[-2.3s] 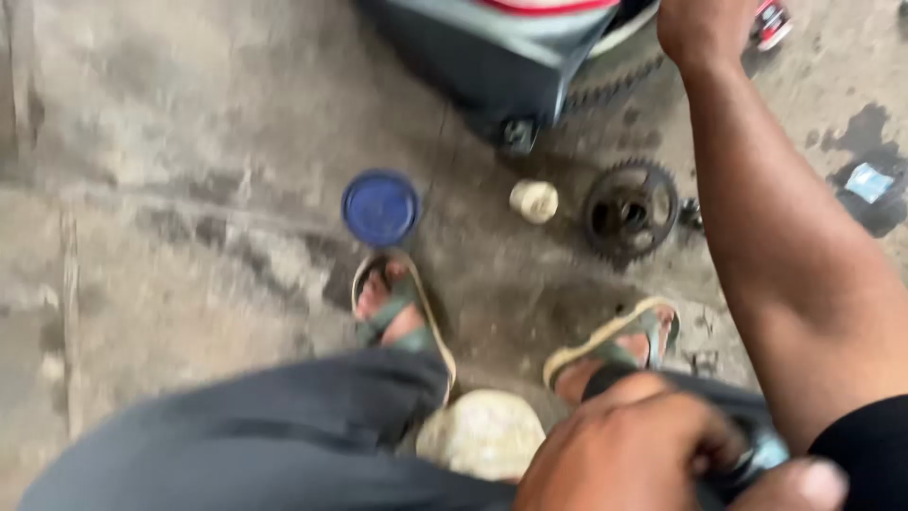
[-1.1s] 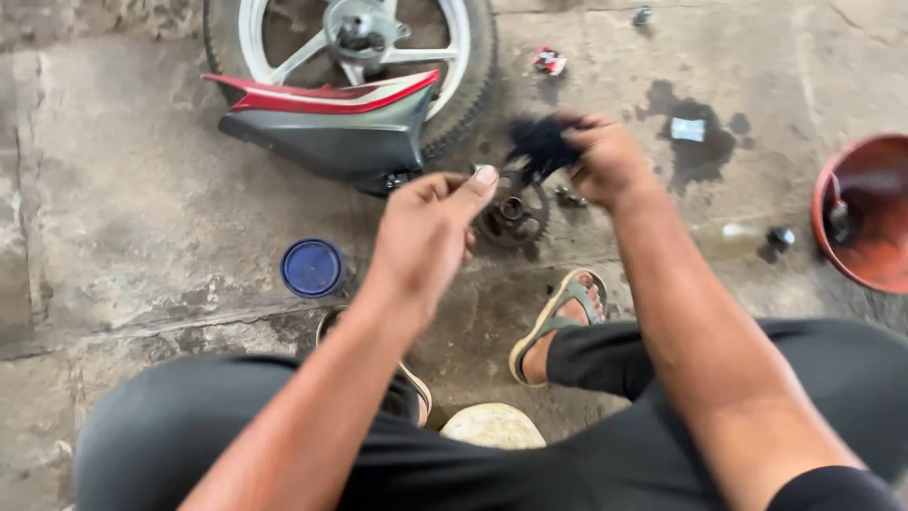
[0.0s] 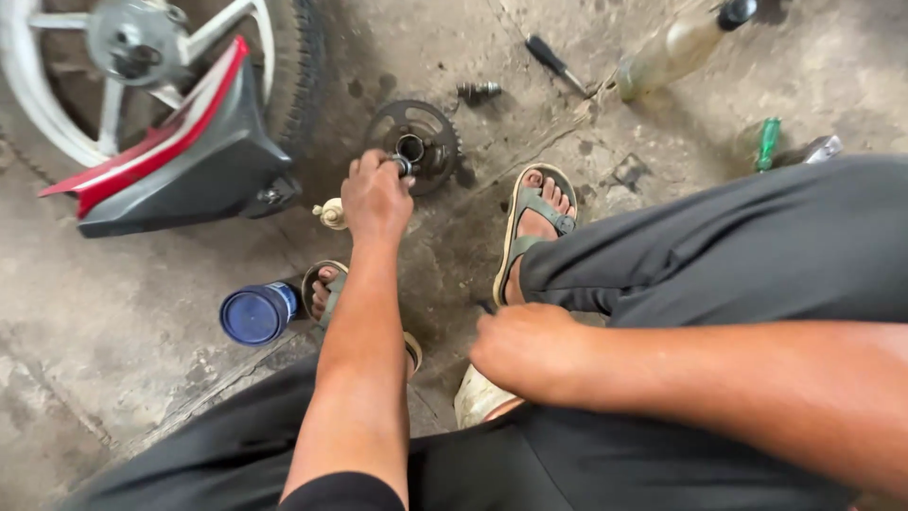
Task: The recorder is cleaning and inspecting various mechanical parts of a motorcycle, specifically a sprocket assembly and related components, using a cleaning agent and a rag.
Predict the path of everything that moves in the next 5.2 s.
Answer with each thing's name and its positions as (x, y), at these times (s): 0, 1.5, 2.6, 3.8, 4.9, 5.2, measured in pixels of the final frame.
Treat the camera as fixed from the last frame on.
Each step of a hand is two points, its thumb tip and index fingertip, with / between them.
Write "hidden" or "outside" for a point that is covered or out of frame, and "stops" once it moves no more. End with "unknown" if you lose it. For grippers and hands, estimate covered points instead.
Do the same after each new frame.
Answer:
silver ball bearing: (400, 166) (404, 169) (362, 171) (401, 187) (388, 198) (386, 181)
dark rag: (487, 308) (493, 335) (448, 142) (366, 264) stops
left hand: (410, 182)/(400, 175) (415, 179)/(394, 156) (461, 109)/(472, 96) (399, 203)/(378, 223) (410, 198)/(392, 216) (396, 199)/(392, 208)
right hand: (500, 371)/(502, 366) (495, 394)/(495, 381) (490, 118)/(458, 138) (394, 190)/(405, 135) (383, 192)/(389, 130) (384, 195)/(391, 179)

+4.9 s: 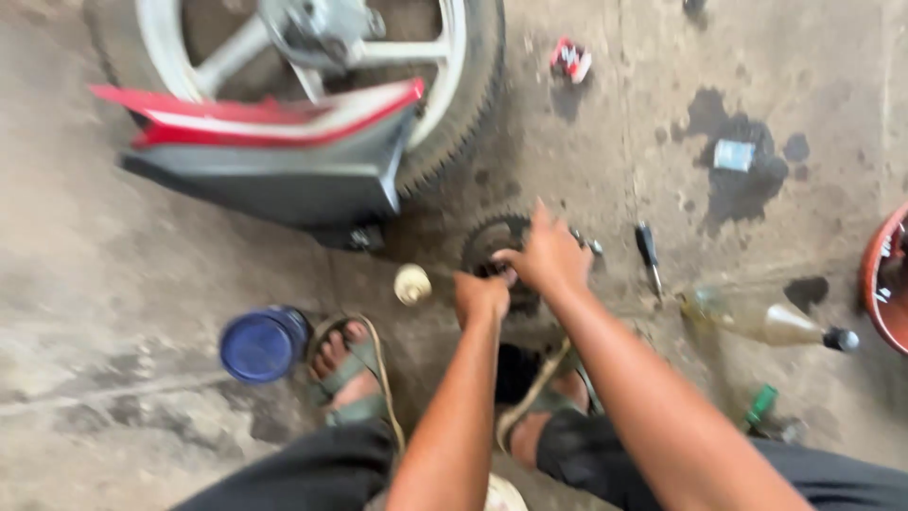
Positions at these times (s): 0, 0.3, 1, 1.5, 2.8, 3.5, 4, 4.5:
silver ball bearing: (499, 264) (513, 250) (510, 239) (514, 238) (465, 264) stops
dark rag: (516, 372) (516, 372) (516, 372) (516, 372) outside (502, 356) (442, 440) (442, 440)
left hand: (512, 271)/(469, 272) (489, 260)/(472, 262) (491, 259)/(470, 253) (494, 258)/(478, 257) (705, 210)/(714, 247) (528, 367)/(488, 355) (468, 294)/(401, 265) (469, 299)/(444, 242)
right hand: (503, 258)/(544, 204) (511, 266)/(522, 252) (502, 255)/(524, 259) (504, 256)/(527, 258) (899, 507)/outside (696, 414)/(705, 423) unknown

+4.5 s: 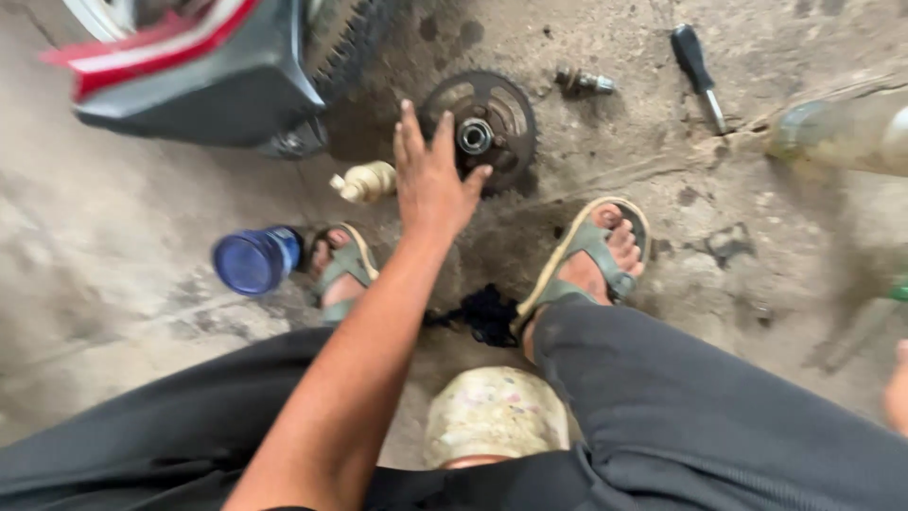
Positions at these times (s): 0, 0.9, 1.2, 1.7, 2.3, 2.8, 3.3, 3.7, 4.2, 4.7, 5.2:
metal hammer: hidden (471, 136) (472, 128) (461, 137) (473, 126) (476, 130) (517, 119) (465, 167) (463, 170) (490, 132) (488, 134)

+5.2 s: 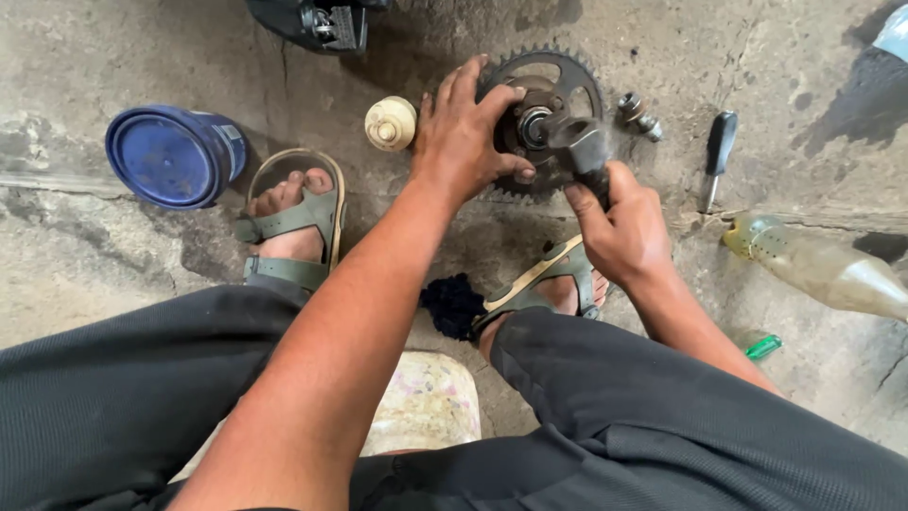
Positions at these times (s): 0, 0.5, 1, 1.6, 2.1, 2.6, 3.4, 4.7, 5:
metal hammer: (579, 145) (567, 136) (582, 153) (597, 116) (553, 138) (592, 124) (596, 114) (566, 112) (600, 121)
left hand: (525, 180)/(517, 95) (525, 176)/(518, 93) (526, 172)/(521, 89) (528, 174)/(522, 88) (510, 156)/(526, 87) (530, 163)/(520, 79) (525, 159)/(517, 74) (538, 154)/(522, 85) (539, 151)/(519, 76)
right hand: (576, 189)/(591, 179) (562, 181)/(579, 174) (572, 197)/(588, 187) (589, 156)/(602, 154) (561, 188)/(586, 180) (589, 164)/(610, 164) (591, 159)/(609, 159) (566, 149)/(573, 160) (582, 154)/(584, 161)

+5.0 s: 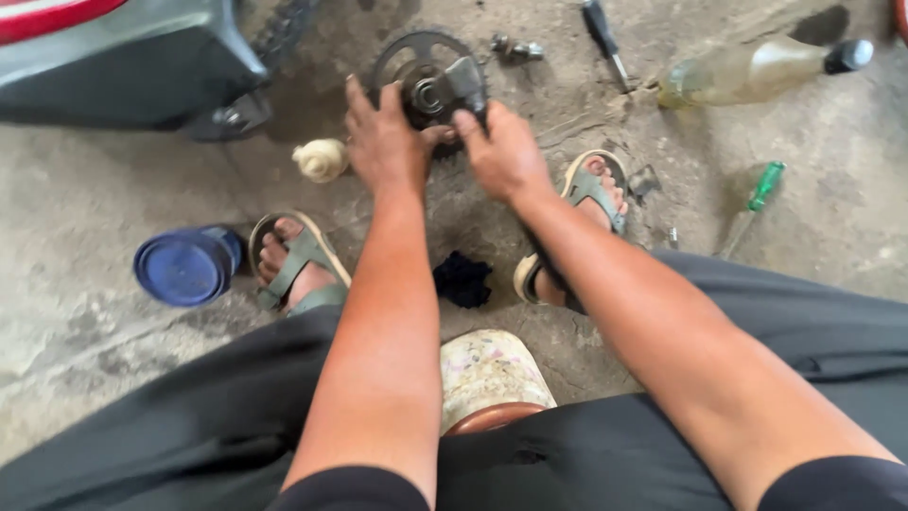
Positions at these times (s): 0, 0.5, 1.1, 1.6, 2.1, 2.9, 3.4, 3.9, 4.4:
metal hammer: (461, 82) (419, 98) (444, 98) (423, 83) (410, 105) (426, 95) (422, 97) (409, 108) (427, 104)
left hand: (445, 134)/(393, 87) (417, 132)/(386, 86) (431, 139)/(379, 88) (427, 140)/(375, 91) (424, 138)/(382, 92) (426, 143)/(373, 94) (424, 142)/(376, 93) (413, 136)/(379, 93) (424, 143)/(378, 94)
right hand: (460, 115)/(474, 120) (424, 132)/(442, 132) (440, 129)/(458, 138) (414, 123)/(434, 125) (414, 137)/(433, 133) (418, 130)/(439, 133) (418, 134)/(432, 133) (413, 141)/(433, 139) (421, 140)/(440, 138)

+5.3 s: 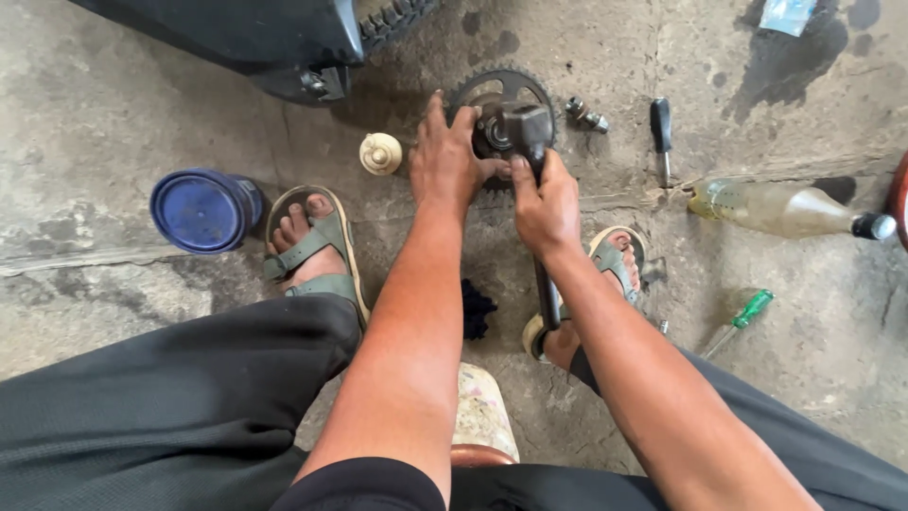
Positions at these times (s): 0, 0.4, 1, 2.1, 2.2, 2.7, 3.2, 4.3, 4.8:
metal hammer: (528, 128) (534, 137) (590, 180) (581, 198) stops
short metal axle sleeve: (587, 115) (587, 115) (587, 115) (619, 159) (633, 163) (606, 155) (600, 155) (513, 139) (493, 150)
left hand: (503, 170)/(474, 111) (500, 166)/(476, 111) (513, 138)/(499, 89) (585, 114)/(569, 167) (588, 116)/(570, 168) (576, 107)/(560, 162) (565, 134)/(567, 177) (481, 172)/(443, 127) (493, 191)/(461, 126)
right hand: (514, 158)/(526, 163) (527, 165)/(530, 176) (566, 207)/(594, 202) (637, 186)/(643, 157) (640, 171)/(642, 154) (624, 126)/(606, 163) (622, 149)/(609, 141) (521, 154)/(523, 136) (508, 169)/(501, 132)

